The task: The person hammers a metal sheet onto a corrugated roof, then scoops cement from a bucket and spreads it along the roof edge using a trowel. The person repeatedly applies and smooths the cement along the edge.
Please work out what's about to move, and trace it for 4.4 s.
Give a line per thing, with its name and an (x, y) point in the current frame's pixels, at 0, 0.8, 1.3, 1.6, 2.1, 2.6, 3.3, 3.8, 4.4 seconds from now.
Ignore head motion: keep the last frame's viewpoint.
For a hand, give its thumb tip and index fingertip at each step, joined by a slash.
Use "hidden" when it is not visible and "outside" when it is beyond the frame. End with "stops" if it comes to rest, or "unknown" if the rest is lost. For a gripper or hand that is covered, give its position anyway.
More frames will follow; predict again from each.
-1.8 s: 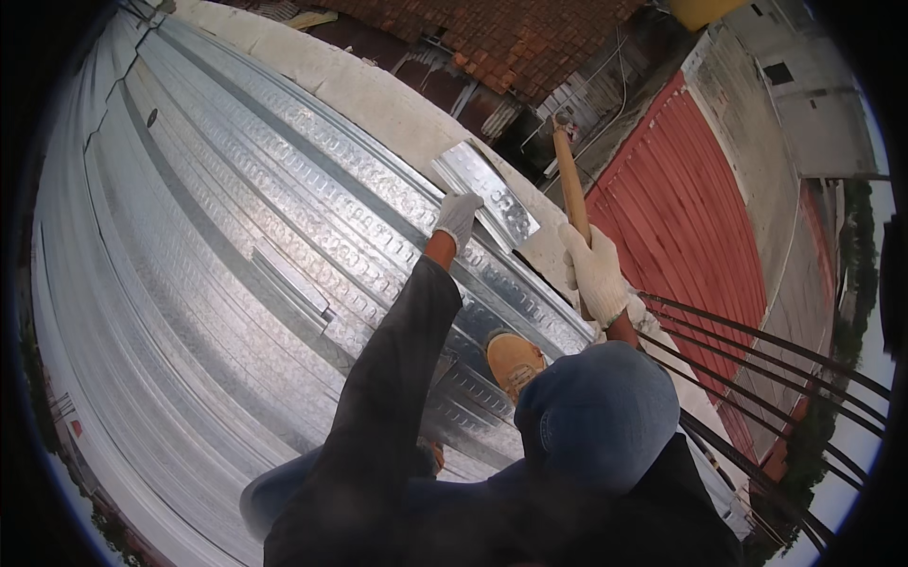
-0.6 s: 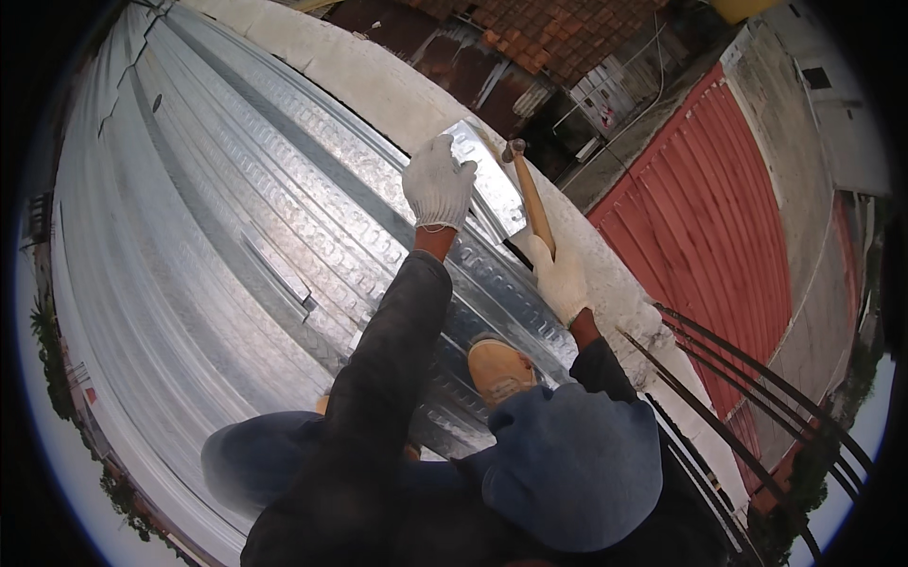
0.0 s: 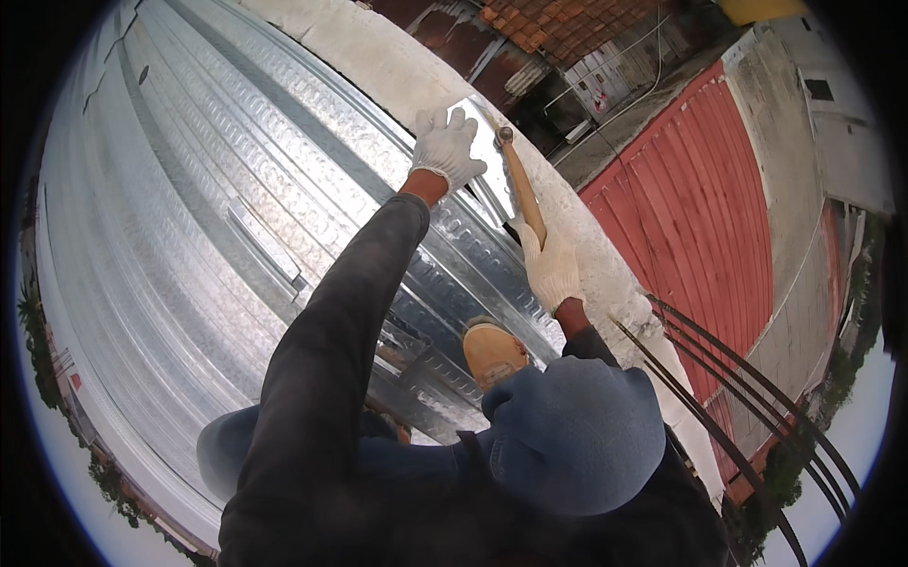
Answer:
wooden-handled hammer: (522, 189) (567, 178) (606, 207) (594, 255) (635, 252) (612, 246) (614, 222) (624, 204) (566, 214)
rectangular shiny metal sheet piece: (485, 164) (492, 162) (525, 189) (523, 198) (520, 193) (528, 192) stops
left hand: (479, 170)/(470, 130) (475, 140)/(449, 118) (495, 163)/(480, 143) (492, 170)/(469, 153) (494, 166)/(467, 144) (503, 168)/(475, 145) (499, 175)/(473, 156) (500, 174)/(473, 154) (501, 170)/(476, 149)
right hand: (525, 226)/(537, 234) (537, 207)/(540, 217) (575, 241)/(585, 246) (573, 299)/(575, 305) (586, 294)/(588, 302) (578, 283)/(582, 292) (584, 269)/(584, 282) (576, 249)/(573, 261) (552, 244)/(561, 258)

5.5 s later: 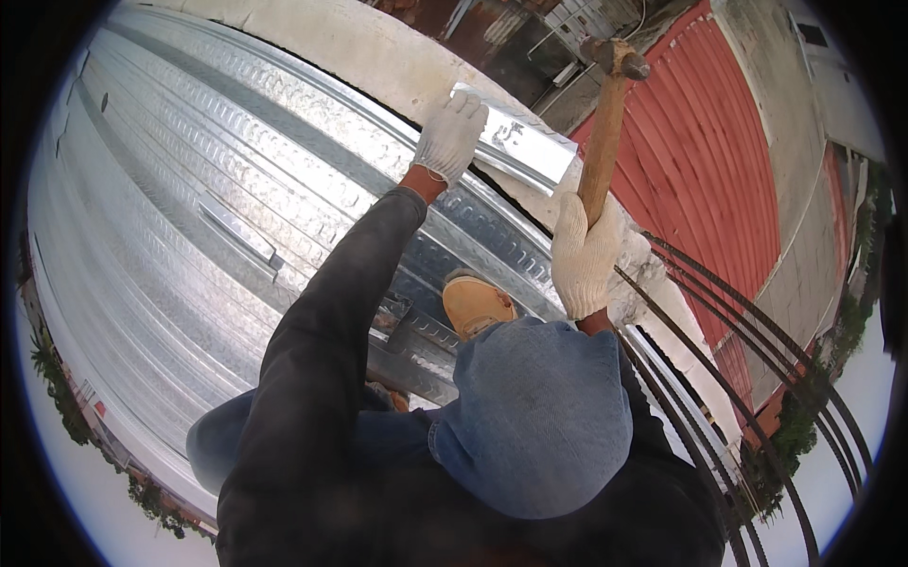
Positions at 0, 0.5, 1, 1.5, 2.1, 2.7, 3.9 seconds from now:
wooden-handled hammer: (603, 139) (608, 152) (597, 192) (597, 206) (570, 391) hidden hidden
rectangular shiny metal sheet piece: (514, 139) (506, 143) (518, 143) (515, 141) (512, 144) (542, 122) (550, 220)
left hand: (480, 124)/(480, 117) (478, 126)/(476, 120) (484, 124)/(482, 118) (489, 134)/(485, 116) (488, 155)/(510, 119) (510, 105)/(509, 103) (510, 228)/(513, 221)
right hand: (562, 195)/(568, 202) (567, 202)/(568, 214) (569, 227)/(569, 243) (565, 240)/(565, 250) (562, 406)/(577, 404) (548, 406)/(556, 404) (571, 210)/(578, 192)

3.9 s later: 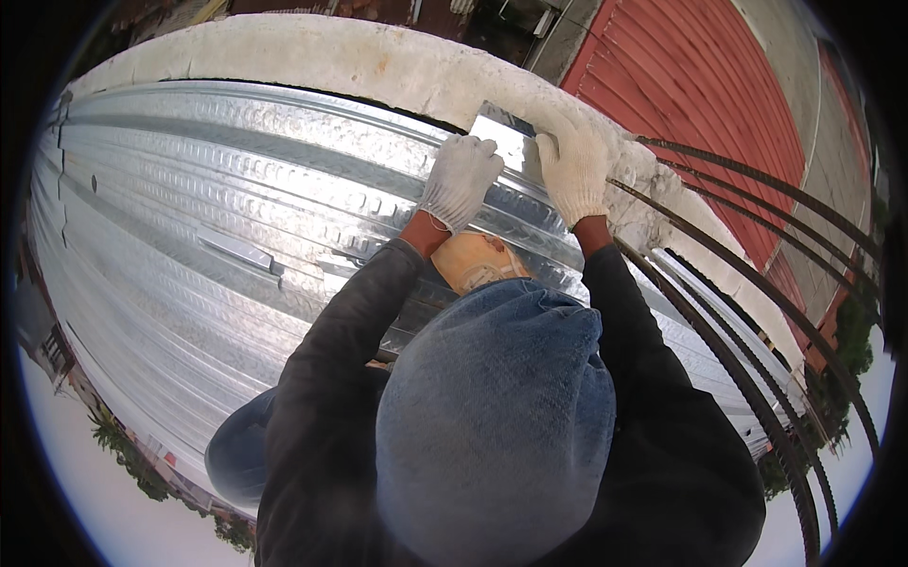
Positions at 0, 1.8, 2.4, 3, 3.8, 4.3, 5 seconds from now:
rectangular shiny metal sheet piece: (518, 147) (528, 170) (525, 154) (532, 150) (529, 164) stops
left hand: (490, 173)/(492, 164) (469, 173)/(460, 132) (484, 169)/(483, 143) (479, 168)/(480, 146) (249, 271)/(239, 261) (249, 231)/(229, 237) (227, 230)/(202, 232)
right hand: (547, 135)/(549, 114) (497, 176)/(516, 140) (529, 149)/(536, 132) (530, 184)/(533, 171) (369, 258)/(355, 239) (375, 268)/(364, 242) (342, 278)/(331, 264)

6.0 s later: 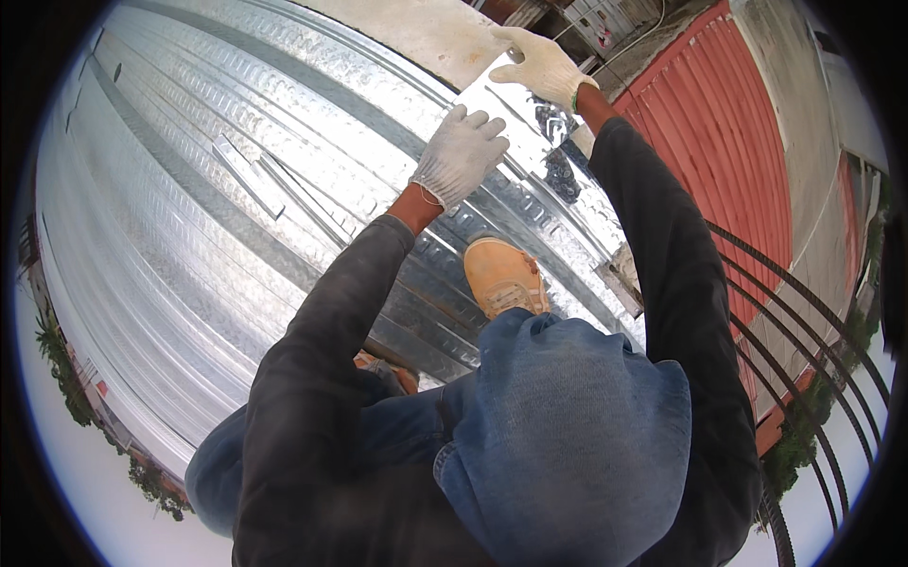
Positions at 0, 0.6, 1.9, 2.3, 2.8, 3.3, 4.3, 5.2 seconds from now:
rectangular shiny metal sheet piece: (596, 213) (596, 213) (550, 168) (547, 163) (575, 176) (373, 225) (375, 236) (375, 236)
wide shiny metal sheet piece: (522, 125) (519, 107) (530, 106) (526, 109) (545, 90) (245, 207) (284, 220) (279, 222)
left hand: (497, 153)/(498, 148) (489, 151)/(494, 143) (482, 142)/(502, 87) (488, 138)/(483, 69) (501, 51)/(496, 60) (230, 174)/(237, 175) (260, 187)/(258, 183) (218, 125)/(220, 123)
right hand: (493, 75)/(496, 30) (598, 110)/(613, 97) (580, 174)/(586, 171) (582, 174)/(587, 175) (597, 162)/(603, 162) (381, 200)/(388, 194) (556, 380)/(573, 376) (548, 437)/(559, 432)

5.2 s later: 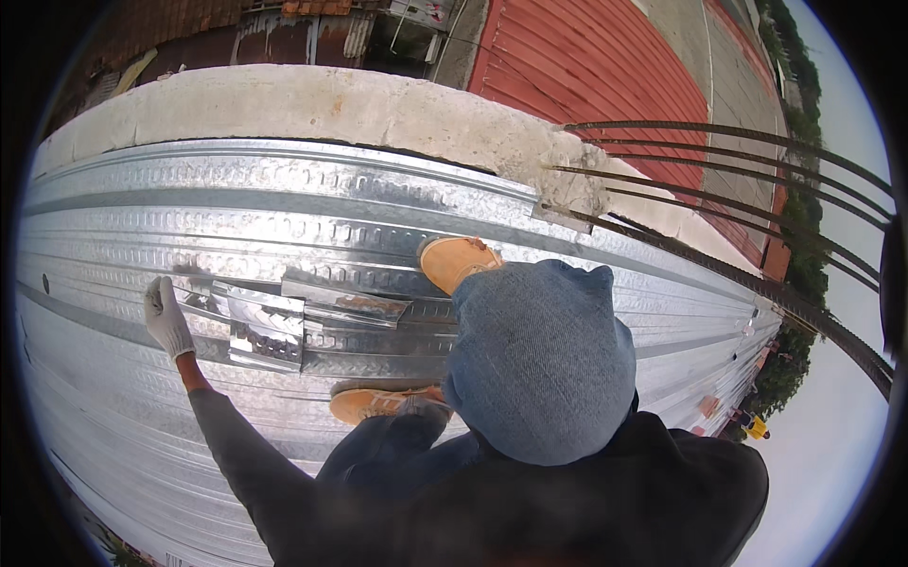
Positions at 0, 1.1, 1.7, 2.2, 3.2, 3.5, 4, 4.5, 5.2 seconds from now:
left hand: (161, 281)/(161, 278) (487, 480)/(458, 425) (742, 434)/(736, 399) (743, 389)/(735, 380) (753, 371)/(748, 363) (756, 358)/(752, 348) (743, 407)/(739, 396) (731, 407)/(728, 400) (750, 394)/(748, 386)
right hand: (579, 373)/(586, 364) outside/(523, 566) (618, 537)/(605, 532) (635, 535)/(616, 532) (687, 502)/(676, 500) (675, 494)/(661, 495) (681, 488)/(674, 486) (694, 463)/(688, 461) (708, 451)/(702, 450)

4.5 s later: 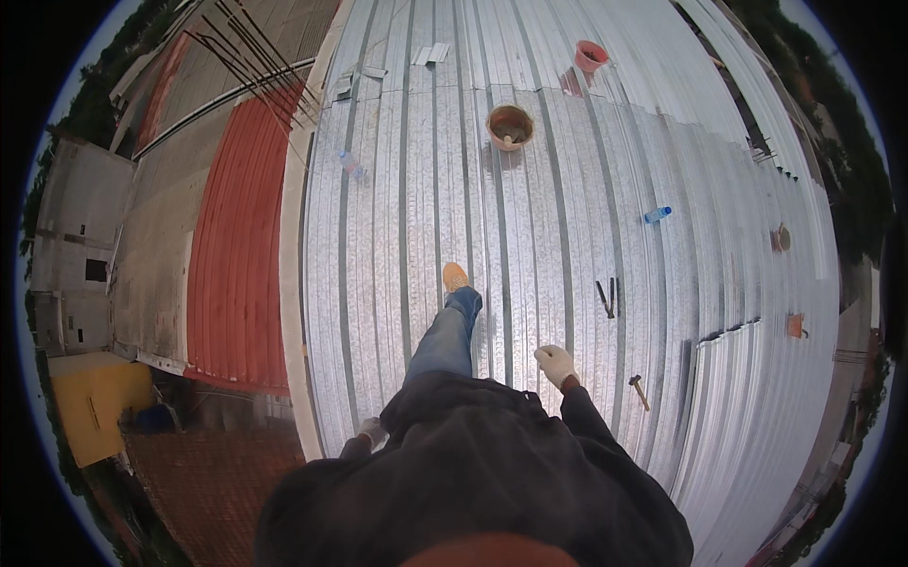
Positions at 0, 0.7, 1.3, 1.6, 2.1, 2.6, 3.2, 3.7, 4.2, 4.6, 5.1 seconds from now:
tan bucket of cement: (509, 128) (509, 128) (509, 128) (508, 129) (510, 152) (470, 163) (466, 286) (487, 422) (456, 475) (442, 509) (434, 556)
cement trowel: (508, 139) (508, 139) (509, 149) (531, 134) (522, 145) (482, 146) (463, 263) (464, 384) (441, 461) (433, 509) (418, 545)
left hand: (392, 421)/(388, 420) (399, 188)/(391, 192) (474, 145)/(458, 153) (492, 124)/(479, 129) (492, 158)/(490, 160) (466, 179)/(458, 186) (502, 308)/(489, 322) (527, 421)/(518, 435) (497, 471)/(491, 479) (477, 505)/(479, 512) (464, 553)/(465, 555)
right hand: (538, 351)/(540, 351) (559, 212)/(558, 225) (501, 152)/(511, 156) (534, 144)/(534, 144) (532, 149)/(533, 149) (503, 146)/(496, 147) (481, 253)/(466, 249) (475, 375)/(462, 366) (446, 451)/(437, 449) (424, 509)/(417, 496) (415, 550)/(406, 538)

